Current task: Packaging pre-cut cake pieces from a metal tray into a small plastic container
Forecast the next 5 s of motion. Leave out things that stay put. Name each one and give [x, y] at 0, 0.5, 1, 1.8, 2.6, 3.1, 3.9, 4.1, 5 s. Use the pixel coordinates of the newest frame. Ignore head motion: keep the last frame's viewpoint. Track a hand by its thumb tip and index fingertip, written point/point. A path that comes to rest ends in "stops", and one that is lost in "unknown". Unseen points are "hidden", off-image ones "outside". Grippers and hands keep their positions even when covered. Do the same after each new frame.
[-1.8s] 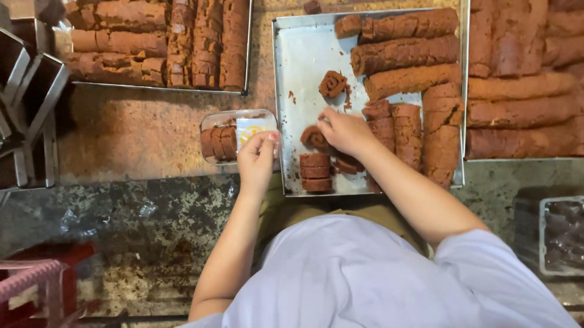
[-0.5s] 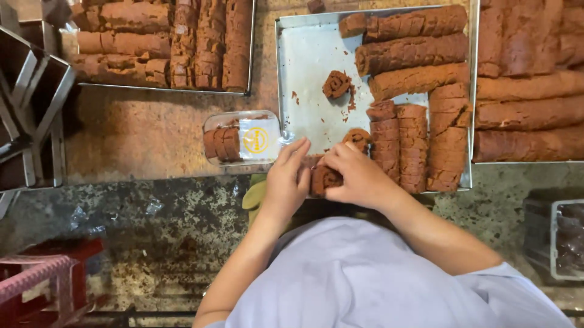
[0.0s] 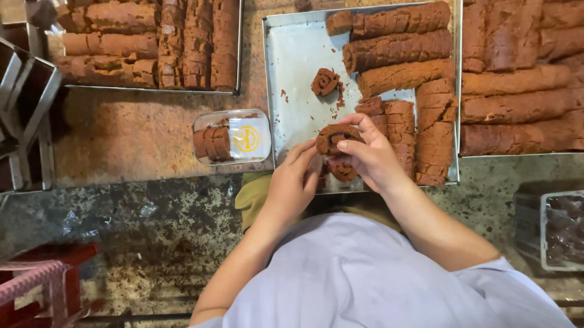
brown roll cake slice: [339, 139] [314, 142] [314, 160] hidden hidden hidden hidden hidden hidden
brown roll cake slice: [325, 82] [325, 82] [325, 82] [302, 120] [312, 139] [313, 138] hidden hidden hidden
brown roll cake slice: [346, 137] [346, 137] [346, 137] [346, 137] [346, 137] [346, 137] [346, 137] [340, 140] [317, 147]
clear bag with yellow logo: [313, 157] [307, 139] [321, 158] hidden hidden hidden hidden hidden hidden
clear bag with yellow logo: hidden hidden [248, 137] [247, 133] [297, 144] [301, 146] [350, 50] hidden hidden
left hand: [312, 170]/[321, 144] [303, 156]/[305, 125] [346, 187]/[361, 175] [271, 146]/[263, 147] [302, 153]/[310, 125] [306, 154]/[305, 125] [298, 167]/[301, 144] [266, 149]/[266, 146] [305, 163]/[304, 128]
right hand: [340, 144]/[343, 124] [319, 169]/[312, 148] [313, 152]/[311, 134] [301, 126]/[292, 112] [312, 154]/[316, 143] [312, 152]/[320, 139] [371, 116]/[372, 83] [360, 153]/[339, 127] [313, 161]/[321, 148]

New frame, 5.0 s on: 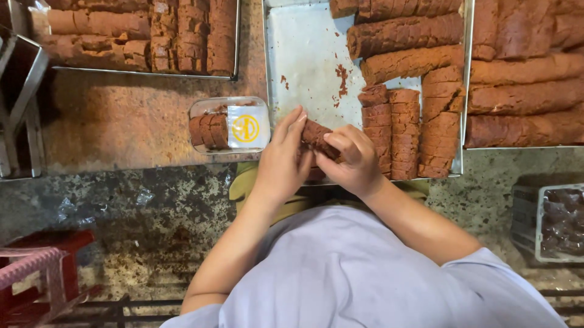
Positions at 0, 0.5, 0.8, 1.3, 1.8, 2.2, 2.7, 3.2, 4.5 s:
brown roll cake slice: [318, 137] [320, 138] [317, 125] [333, 141] hidden hidden hidden hidden hidden
brown roll cake slice: hidden hidden hidden hidden [338, 160] [335, 125] [313, 134] [311, 147] hidden
brown roll cake slice: [308, 147] [308, 147] [308, 147] [308, 147] [308, 147] [308, 147] hidden hidden [319, 132]
clear bag with yellow logo: hidden hidden [296, 105] [334, 138] hidden hidden hidden hidden hidden
clear bag with yellow logo: [246, 128] [246, 128] [246, 128] [246, 128] [247, 123] [283, 124] [308, 132] [318, 146] hidden
left hand: [306, 153]/[305, 116] [312, 152]/[308, 115] [319, 146]/[326, 114] [343, 175]/[361, 155] [259, 127]/[261, 131] [306, 150]/[314, 122] [306, 147]/[301, 108] [345, 182]/[356, 157] [303, 140]/[310, 107]
right hand: [314, 151]/[323, 137] [312, 150]/[309, 122] [333, 142]/[331, 118] [335, 135]/[325, 125] [334, 175]/[340, 149] [328, 140]/[359, 114] [315, 168]/[312, 136] [321, 143]/[319, 113] [315, 156]/[315, 127]

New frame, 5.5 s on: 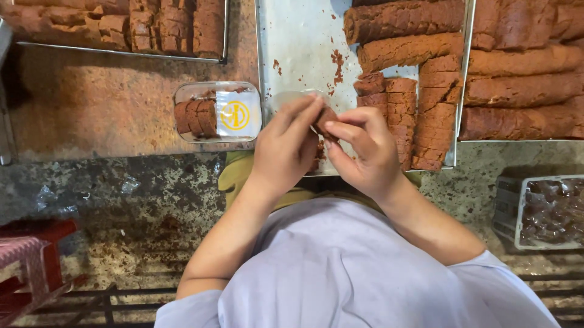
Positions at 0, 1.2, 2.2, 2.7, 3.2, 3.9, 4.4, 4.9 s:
brown roll cake slice: hidden [315, 113] [322, 120] [321, 131] hidden hidden hidden hidden
brown roll cake slice: [313, 165] [313, 165] [313, 165] [313, 165] [313, 165] [316, 122] [315, 112] [327, 88]
clear bag with yellow logo: [236, 115] [235, 103] [277, 108] [303, 111] hidden hidden hidden hidden
clear bag with yellow logo: hidden hidden [235, 113] [235, 113] [235, 105] [298, 129] [306, 113] [327, 107]
left hand: [311, 126]/[322, 102] [251, 114]/[253, 111] [287, 134]/[298, 107] [307, 141]/[323, 112] [257, 124]/[255, 123] [298, 134]/[304, 99] [326, 137]/[347, 125] [259, 119]/[267, 101]
right hand: [328, 139]/[327, 125] [326, 98]/[322, 97] [323, 142]/[336, 111] [320, 138]/[318, 121] [318, 132]/[329, 111] [314, 143]/[317, 129] [332, 116]/[329, 106] [344, 104]/[345, 94]

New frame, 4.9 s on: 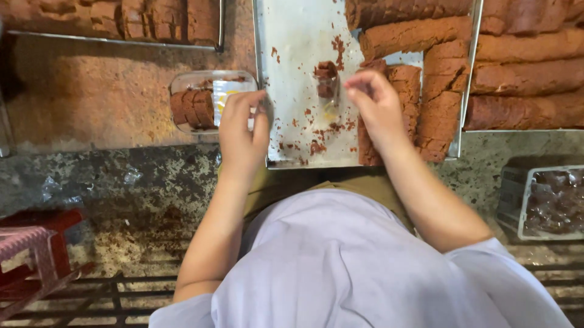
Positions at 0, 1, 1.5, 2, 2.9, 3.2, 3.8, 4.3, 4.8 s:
brown roll cake slice: [327, 79] [316, 108] [310, 145] hidden hidden hidden hidden hidden hidden
brown roll cake slice: hidden hidden [370, 88] [370, 88] [316, 110] [320, 121] hidden hidden hidden
brown roll cake slice: [372, 67] [372, 67] [372, 67] [372, 67] [372, 67] [372, 67] [372, 67] [337, 73] [326, 95]
brown roll cake slice: hidden hidden hidden hidden [368, 91] [368, 91] [368, 91] [351, 93] [338, 95]
clear bag with yellow logo: [328, 98] [310, 140] [311, 155] hidden hidden hidden hidden hidden hidden
clear bag with yellow logo: hidden hidden hidden hidden [231, 106] [231, 106] [227, 100] [234, 97] [306, 97]
left hand: [258, 111]/[265, 92] [313, 119]/[306, 97] [311, 125]/[319, 122] [262, 113]/[250, 105] [304, 126]/[313, 90] [310, 124]/[315, 97] [267, 109]/[254, 87] [261, 114]/[271, 101] [323, 131]/[336, 101]
right hand: [346, 95]/[346, 84] [330, 98]/[325, 92] [321, 115]/[327, 120] [402, 25]/[401, 19] [310, 126]/[318, 112] [311, 130]/[309, 109] [397, 61]/[451, 9] [339, 84]/[352, 56] [343, 115]/[340, 95]

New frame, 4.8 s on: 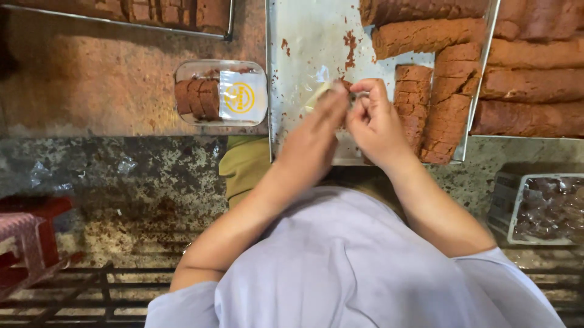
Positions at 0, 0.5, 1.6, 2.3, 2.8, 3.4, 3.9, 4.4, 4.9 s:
brown roll cake slice: [349, 93] [337, 94] [341, 99] [326, 113] hidden hidden hidden hidden hidden
brown roll cake slice: hidden hidden hidden [386, 110] [386, 110] [339, 100] [336, 116] hidden hidden
brown roll cake slice: hidden hidden hidden hidden [386, 121] [386, 121] [386, 121] [371, 129] [362, 103]
clear bag with yellow logo: hidden hidden hidden [242, 97] [238, 93] [294, 99] [337, 115] hidden hidden
clear bag with yellow logo: hidden hidden hidden hidden hidden [241, 97] [241, 97] [243, 90] [302, 107]
left hand: [332, 129]/[348, 99] [270, 108]/[260, 103] [264, 105]/[254, 105] [309, 116]/[320, 86] [259, 118]/[265, 102] [291, 125]/[306, 103] [331, 155]/[353, 131] [266, 111]/[260, 108] [297, 118]/[317, 103]
right hand: [352, 113]/[350, 93] [335, 96]/[350, 73] [345, 112]/[361, 93] [320, 125]/[315, 103] [399, 83]/[422, 29] [336, 115]/[348, 91] [338, 126]/[335, 94] [364, 116]/[369, 105] [356, 123]/[364, 75]

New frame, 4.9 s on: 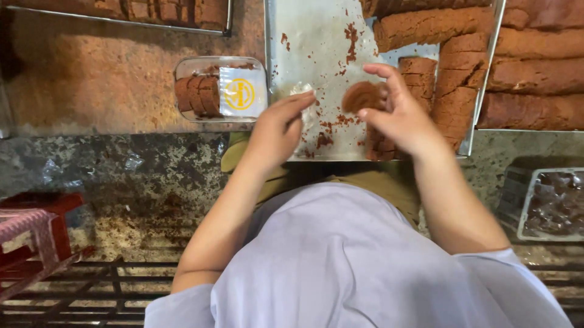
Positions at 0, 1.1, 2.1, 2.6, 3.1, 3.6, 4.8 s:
brown roll cake slice: hidden [383, 123] [324, 121] [374, 101] [327, 97] hidden hidden
brown roll cake slice: hidden hidden hidden [332, 95] [332, 95] [332, 95] [334, 108]
clear bag with yellow logo: hidden hidden hidden hidden [237, 94] [235, 86] [319, 96]
left hand: [297, 115]/[316, 99] [348, 181]/[367, 157] [320, 160]/[318, 157] [267, 99]/[260, 104] [304, 116]/[313, 83] [262, 106]/[263, 93] [339, 136]/[359, 100]
right hand: [357, 119]/[364, 69] [395, 132]/[411, 72] [327, 138]/[324, 110] [374, 108]/[382, 84] [314, 123]/[318, 112] [384, 89]/[445, 36] [348, 114]/[355, 92]

